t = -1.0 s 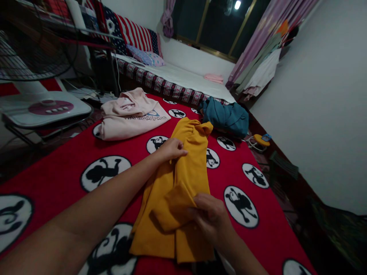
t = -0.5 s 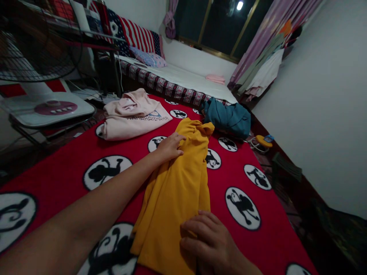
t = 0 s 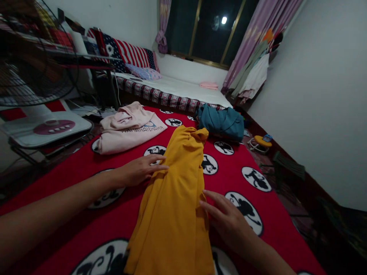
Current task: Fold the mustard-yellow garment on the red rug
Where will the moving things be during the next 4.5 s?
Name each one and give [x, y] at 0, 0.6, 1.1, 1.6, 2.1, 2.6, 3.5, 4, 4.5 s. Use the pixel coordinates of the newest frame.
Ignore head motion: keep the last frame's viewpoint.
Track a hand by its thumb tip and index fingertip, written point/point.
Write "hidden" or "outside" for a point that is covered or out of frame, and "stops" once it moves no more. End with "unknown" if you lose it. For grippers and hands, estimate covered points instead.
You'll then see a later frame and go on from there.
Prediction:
mustard-yellow garment: [177, 197] [181, 192] [190, 160] [185, 165] [184, 168] [184, 167] [186, 164] [198, 161] [205, 171]
left hand: [152, 172]/[168, 170] [157, 208]/[173, 208] [179, 164]/[178, 168] [170, 170]/[168, 163] [190, 152]/[192, 142] [177, 150]/[179, 142] [160, 180]/[159, 181] [194, 184]/[202, 180] [231, 219]/[232, 208]
right hand: [212, 213]/[200, 204] [195, 237]/[184, 221] [205, 163]/[202, 163] [202, 175]/[205, 165] [192, 150]/[192, 140] [201, 158]/[202, 149] [210, 188]/[209, 191] [236, 177]/[234, 177] [222, 180]/[223, 179]

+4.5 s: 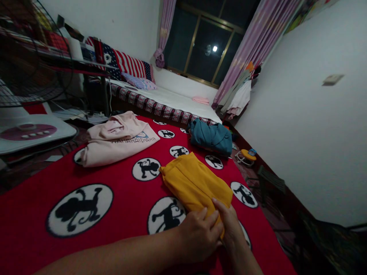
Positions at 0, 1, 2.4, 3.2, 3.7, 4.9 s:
mustard-yellow garment: [196, 186] [208, 200] [220, 186] [206, 193] [206, 194] [202, 193]
left hand: [221, 241]/[222, 227] [185, 181]/[177, 165] [173, 143]/[173, 141] [184, 214]/[190, 194] [190, 204]/[191, 200] [190, 179]/[188, 166]
right hand: [212, 197]/[214, 195] [225, 186]/[226, 184] [235, 162]/[233, 165] [222, 237]/[223, 208] [225, 212]/[227, 200] [219, 188]/[228, 180]

